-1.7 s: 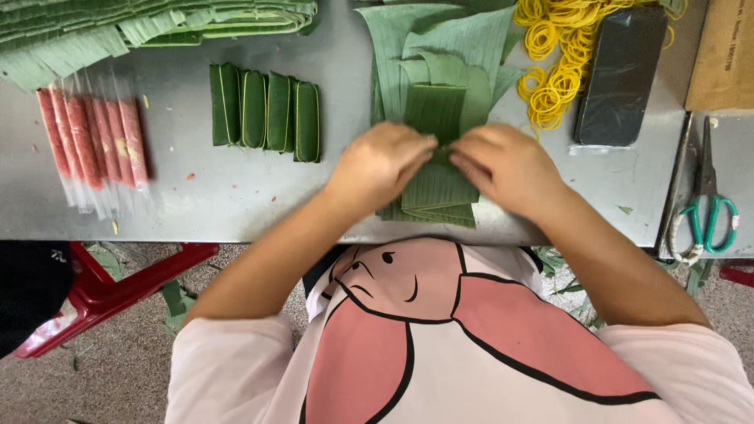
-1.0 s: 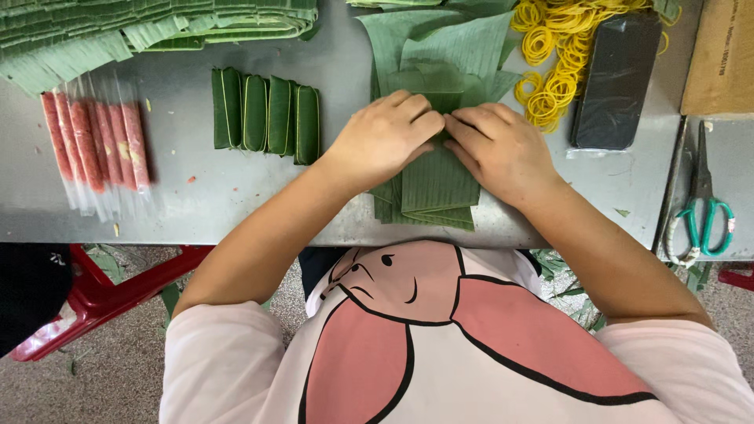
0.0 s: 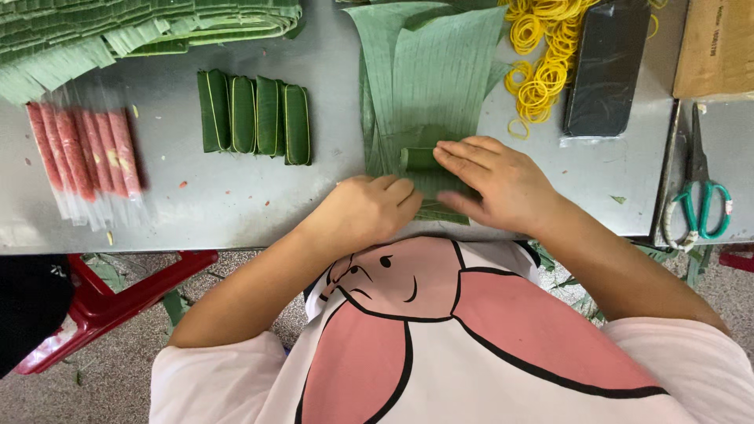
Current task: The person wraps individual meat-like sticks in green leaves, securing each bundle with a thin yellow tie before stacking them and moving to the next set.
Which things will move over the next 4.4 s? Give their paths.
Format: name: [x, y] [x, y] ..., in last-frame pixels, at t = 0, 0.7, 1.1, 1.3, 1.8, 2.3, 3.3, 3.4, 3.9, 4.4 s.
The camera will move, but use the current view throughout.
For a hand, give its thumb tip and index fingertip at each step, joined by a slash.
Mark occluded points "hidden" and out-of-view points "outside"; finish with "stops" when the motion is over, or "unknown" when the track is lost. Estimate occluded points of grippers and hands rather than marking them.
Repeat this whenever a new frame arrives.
green banana leaf roll: [426, 159] [431, 146] [434, 125] [432, 99] [423, 82] [445, 131] [453, 160] [453, 179] [463, 215] [471, 199]
pale banana leaf sheet: [442, 100] [436, 79] [440, 67] [441, 57] [431, 47] hidden hidden hidden hidden hidden
left hand: [400, 210]/[402, 201] [423, 159]/[422, 135] [421, 139]/[421, 110] [425, 105]/[414, 83] [410, 102]/[407, 62] [447, 156]/[452, 105] [458, 195]/[450, 126] [457, 197]/[457, 136] [441, 200]/[489, 180] [452, 231]/[482, 161]
right hand: [445, 197]/[440, 154] [437, 161]/[438, 134] [442, 139]/[441, 110] [446, 118]/[442, 90] [438, 108]/[434, 65] [470, 132]/[460, 78] [463, 204]/[450, 143] [451, 220]/[444, 157] [455, 209]/[459, 191] [498, 172]/[481, 169]

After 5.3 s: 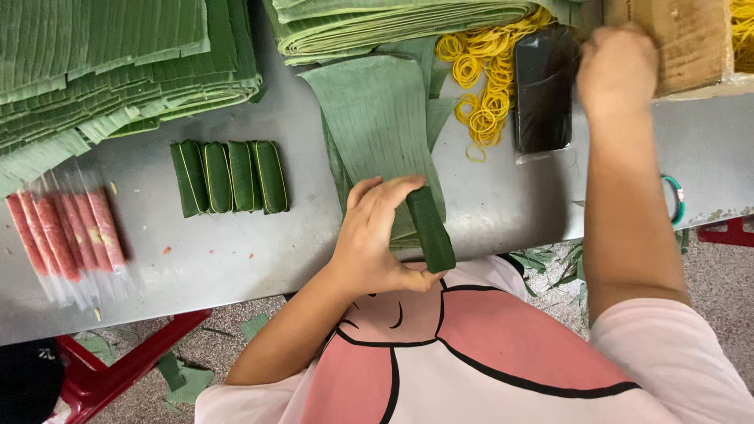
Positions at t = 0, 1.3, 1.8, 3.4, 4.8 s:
green banana leaf roll: [430, 230] [406, 192] [410, 209] [207, 187] [207, 187]
thin yellow tie: hidden [394, 190] [414, 220] [207, 187] [207, 187]
left hand: [440, 269]/[417, 182] [394, 244]/[414, 152] [434, 222]/[370, 186] [214, 222]/[202, 183] [359, 134]/[347, 125]
right hand: [588, 48]/[592, 41] [413, 247]/[419, 238] [444, 182]/[432, 138] outside [496, 149]/[470, 142]

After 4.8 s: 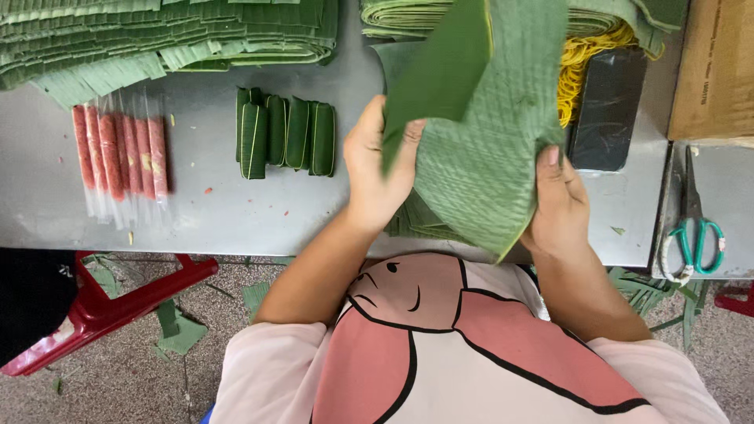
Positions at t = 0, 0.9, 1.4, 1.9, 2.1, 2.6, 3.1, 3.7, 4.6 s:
torn banana leaf piece: [483, 124] [581, 87] [371, 105] [549, 187] [457, 219] [455, 246] [438, 140] [438, 143] [447, 147]
pink meat stick in plastic: [84, 148] [84, 148] [84, 148] [84, 148] [84, 148] [84, 148] [82, 131] [79, 117] [447, 174]
left hand: [422, 119]/[410, 109] [391, 79]/[351, 36] [377, 103]/[395, 81] [482, 207]/[497, 211] [435, 179]/[468, 193] [453, 257]/[448, 246] [91, 164]/[74, 157] [135, 155]/[117, 142] [427, 198]/[421, 179]
right hand: [550, 161]/[525, 150] [554, 179]/[526, 201] [553, 237]/[548, 238] [580, 189]/[567, 169] [467, 271]/[449, 238] [455, 238]/[470, 224] [442, 191]/[415, 171] [425, 208]/[418, 169] [456, 200]/[456, 179]

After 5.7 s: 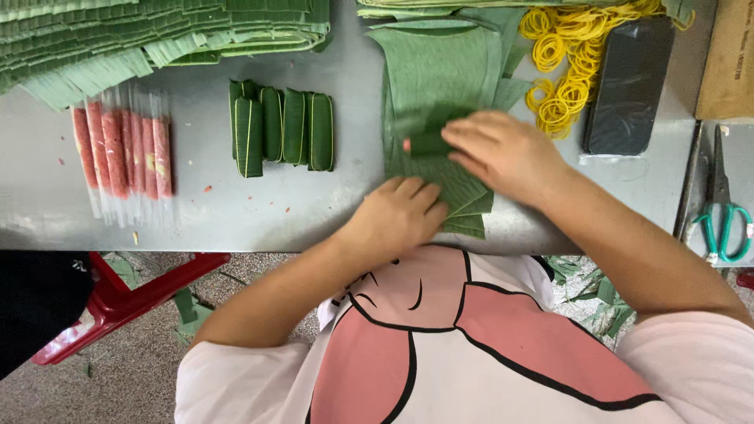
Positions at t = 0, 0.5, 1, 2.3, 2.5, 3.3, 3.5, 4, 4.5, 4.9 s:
torn banana leaf piece: [434, 141] [448, 163] hidden hidden hidden hidden hidden hidden hidden hidden
banana leaf wrapper: [438, 94] [449, 100] [441, 102] [434, 72] [434, 65] [461, 152] [481, 171] [486, 197] [499, 220] [482, 232]
left hand: [434, 226]/[433, 212] [445, 192]/[440, 174] [434, 192]/[434, 169] [429, 99]/[423, 70] [427, 92]/[420, 65] [470, 173]/[467, 129] [467, 229]/[473, 118] [482, 214]/[497, 157] [482, 221]/[502, 181] [451, 258]/[488, 193]
right hand: [455, 160]/[448, 137] [463, 187]/[455, 166] [450, 191]/[449, 162] [449, 101]/[446, 67] [453, 95]/[448, 70] [463, 210]/[458, 158] [471, 221]/[486, 153] [468, 230]/[470, 186] [470, 236]/[472, 202] [495, 206]/[478, 199]

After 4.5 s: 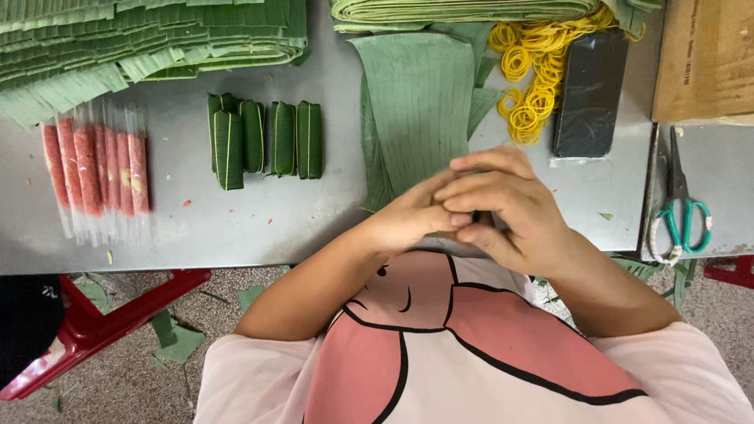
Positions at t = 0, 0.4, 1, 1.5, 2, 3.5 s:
banana leaf wrapper: [477, 216] [461, 229] [494, 225] [482, 222] [478, 193] [431, 190]
thin yellow tie: hidden hidden hidden hidden [470, 187] [434, 195]
left hand: [463, 219]/[480, 180] [436, 257]/[467, 192] [479, 260]/[479, 183] [468, 275]/[457, 174] [459, 246]/[473, 149] [463, 221]/[407, 143]
right hand: [452, 234]/[452, 201] [474, 204]/[458, 198] [520, 151]/[500, 143] [638, 53]/[642, 51] [496, 184]/[497, 180] [468, 194]/[461, 140]

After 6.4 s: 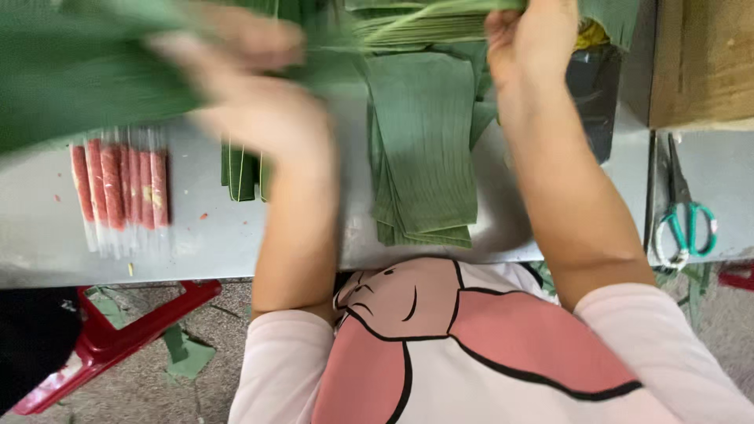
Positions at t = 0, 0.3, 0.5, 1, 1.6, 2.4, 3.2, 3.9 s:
dark green banana leaf piece: [130, 77] [191, 110] [352, 95] [427, 184] [442, 183] [440, 109] [414, 140] [422, 141]
pink meat stick in plastic: hidden hidden hidden hidden hidden hidden [45, 152] [428, 200]
left hand: [186, 45]/[164, 16] [97, 99]/[137, 77] [420, 161]/[420, 149] [369, 151]/[444, 128] [456, 182]/[468, 173] [76, 171]/[36, 159] [59, 180]/[60, 176] [429, 204]/[426, 197]
right hand: outside outside [523, 51]/[404, 64] [454, 268]/[414, 259] [437, 261]/[429, 235] [444, 178]/[424, 167] [402, 218]/[400, 179] [549, 156]/[563, 133]

